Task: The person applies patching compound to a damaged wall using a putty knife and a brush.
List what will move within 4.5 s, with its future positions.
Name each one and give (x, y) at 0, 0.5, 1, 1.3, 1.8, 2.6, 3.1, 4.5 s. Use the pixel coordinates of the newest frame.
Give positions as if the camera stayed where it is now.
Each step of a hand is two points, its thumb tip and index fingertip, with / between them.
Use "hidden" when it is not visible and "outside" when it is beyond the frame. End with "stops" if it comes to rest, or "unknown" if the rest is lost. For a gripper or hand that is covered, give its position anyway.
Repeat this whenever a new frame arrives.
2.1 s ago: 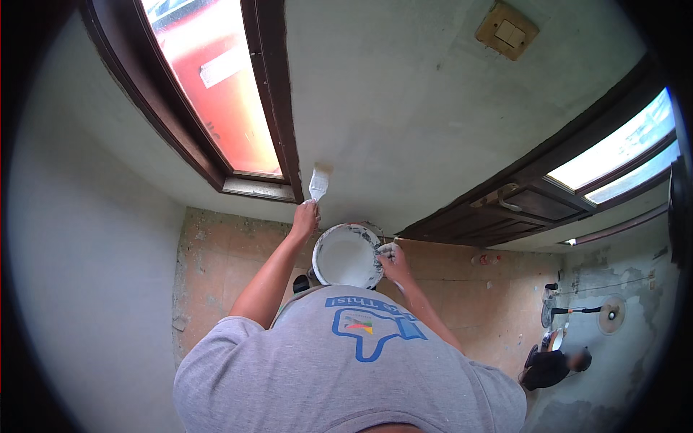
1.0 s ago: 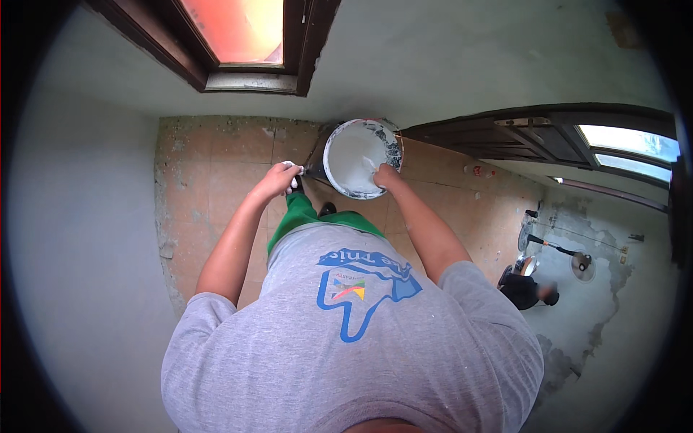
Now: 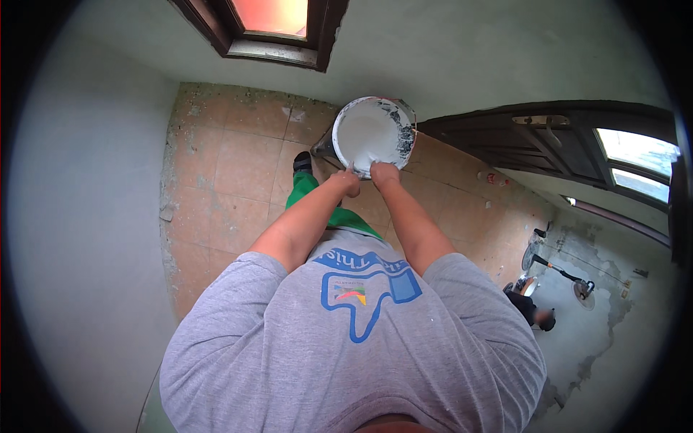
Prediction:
paint-covered flat brush with red-tipped handle: (372, 161) (373, 173) (375, 164) (373, 174) (371, 165) (410, 111) (453, 7) outside
left hand: (354, 187)/(360, 171) (350, 191)/(361, 175) (352, 190)/(360, 176) (352, 192)/(360, 176) (346, 192)/(354, 175) (285, 138)/(294, 139) (302, 81)/(315, 85) (290, 57)/(302, 64)
right hand: (377, 171)/(378, 171) (373, 176)/(374, 175) (375, 177)/(376, 177) (375, 176)/(376, 176) (376, 175)/(379, 173) (401, 138)/(398, 133) (434, 38)/(453, 25) (381, 6)/outside

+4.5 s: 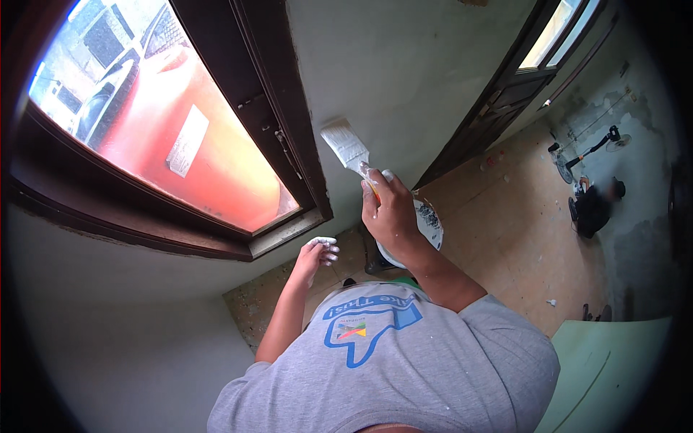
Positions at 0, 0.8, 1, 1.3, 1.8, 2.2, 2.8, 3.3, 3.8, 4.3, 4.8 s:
paint-covered flat brush with red-tipped handle: (355, 158) (385, 145) (388, 174) (408, 212) (409, 240) (410, 242) (425, 249) (413, 218) (400, 134) (385, 158) (395, 124)
left hand: (322, 244)/(334, 241) (335, 241)/(347, 238) (342, 239)/(354, 237) (344, 243)/(350, 237) (353, 270)/(355, 266) (355, 269)/(356, 264) (346, 232)/(366, 236) (366, 237)/(372, 244) (353, 243)/(362, 244) (348, 244)/(357, 246) (346, 246)/(355, 245)
right hand: (368, 185)/(368, 172) (391, 173)/(391, 156) (398, 193)/(396, 176) (412, 218)/(416, 209) (412, 238)/(415, 240) (415, 241)/(415, 245) (431, 244)/(429, 244) (424, 225)/(425, 222) (412, 162)/(411, 148) (394, 177)/(394, 163) (404, 158)/(407, 143)

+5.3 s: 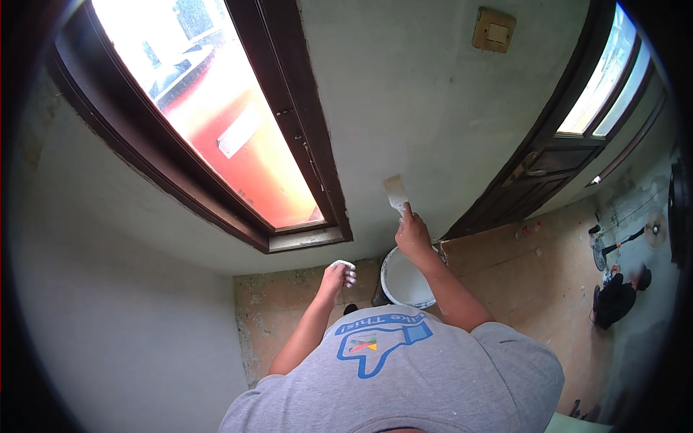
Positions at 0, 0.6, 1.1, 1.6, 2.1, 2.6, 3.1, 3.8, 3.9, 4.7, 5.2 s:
paint-covered flat brush with red-tipped handle: (398, 200) (420, 162) (423, 176) (417, 183) (439, 155) (432, 191) (429, 158) (429, 183) (423, 166) (447, 166) (444, 198)
left hand: (345, 264)/(353, 267) (348, 263)/(356, 266) (350, 264)/(358, 268) (347, 267)/(355, 271) (351, 271)/(358, 275) (353, 267)/(360, 271) (348, 269)/(355, 274) (350, 268)/(358, 272) (350, 269)/(358, 273) (355, 279)/(362, 284) (358, 280)/(365, 283)
right hand: (403, 222)/(407, 205) (422, 190)/(428, 176) (430, 202)/(432, 185) (421, 205)/(421, 187) (439, 187)/(444, 172) (435, 210)/(438, 196) (429, 175)/(426, 175) (431, 201)/(427, 205) (426, 186)/(421, 189) (446, 184)/(440, 187) (449, 212)/(445, 210)

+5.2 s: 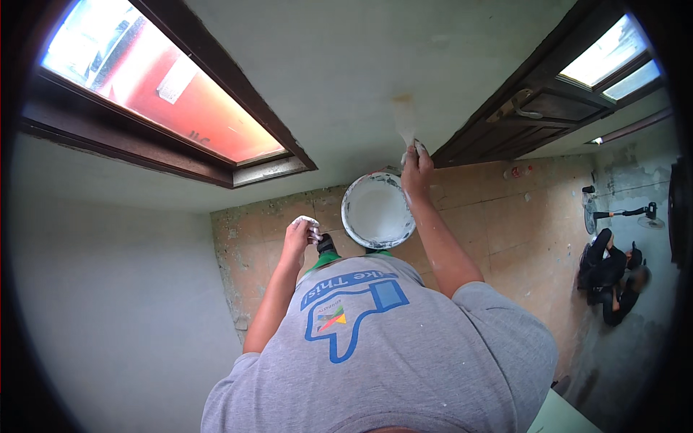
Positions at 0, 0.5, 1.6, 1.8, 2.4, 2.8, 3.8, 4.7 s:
paint-covered flat brush with red-tipped handle: (407, 130) (423, 69) (391, 213) (383, 217) (384, 230) (384, 234) (394, 205) (441, 79)
left hand: (307, 221)/(315, 224) (310, 214)/(317, 219) (338, 205)/(339, 212) (333, 220)/(329, 225) (313, 256)/(311, 251) (302, 248)/(303, 240) (295, 228)/(290, 227) (304, 204)/(308, 214)
right hand: (412, 147)/(409, 144) (409, 95)/(419, 81) (396, 223)/(405, 213) (392, 224)/(397, 217) (390, 231)/(390, 225) (389, 236)/(390, 232) (410, 208)/(407, 213) (444, 114)/(454, 99)

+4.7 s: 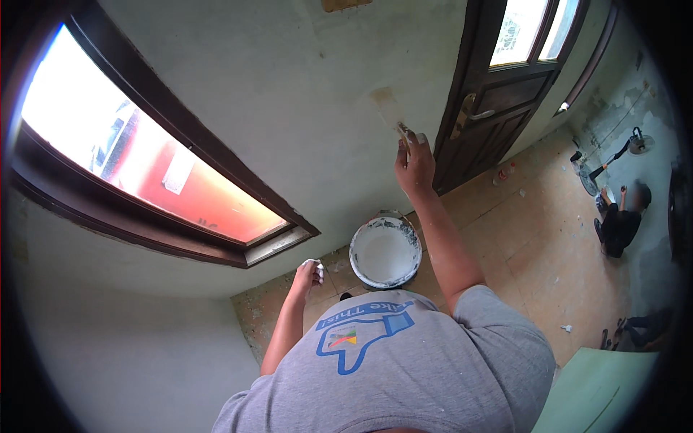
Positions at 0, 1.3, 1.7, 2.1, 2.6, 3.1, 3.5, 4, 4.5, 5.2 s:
paint-covered flat brush with red-tipped handle: (393, 117) (407, 134) (396, 119) (393, 126) (374, 130) (369, 127) (372, 132) (383, 135) (385, 142) (377, 148)
left hand: (315, 260)/(321, 268) (310, 258)/(318, 263) (317, 257)/(325, 260) (321, 263)/(326, 267) (324, 262)/(331, 266) (324, 256)/(330, 259) (324, 256)/(330, 259) (322, 258)/(331, 263) (342, 259)/(351, 262) unknown
right hand: (405, 145)/(409, 130) (416, 152)/(417, 143) (404, 139)/(405, 129) (400, 150)/(400, 138) (381, 152)/(379, 140) (380, 148)/(378, 136) (382, 150)/(381, 139) (387, 154)/(386, 141) (391, 160)/(390, 149) (385, 169)/(381, 153)

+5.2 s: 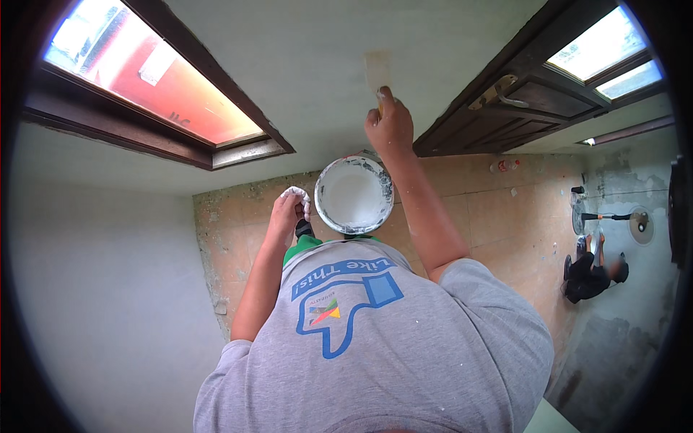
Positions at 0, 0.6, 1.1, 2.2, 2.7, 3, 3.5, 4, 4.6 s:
paint-covered flat brush with red-tipped handle: (380, 83) (415, 59) (349, 180) (381, 281) (367, 229) (352, 206) (360, 211) (355, 191) (408, 134)
right hand: (380, 110)/(383, 90) (408, 89)/(414, 71) (357, 195)/(356, 178) (423, 278)/(420, 271) (420, 229)/(421, 224) (414, 216)/(417, 213) (418, 210)/(421, 209) (413, 195)/(415, 193) (418, 142)/(413, 146)

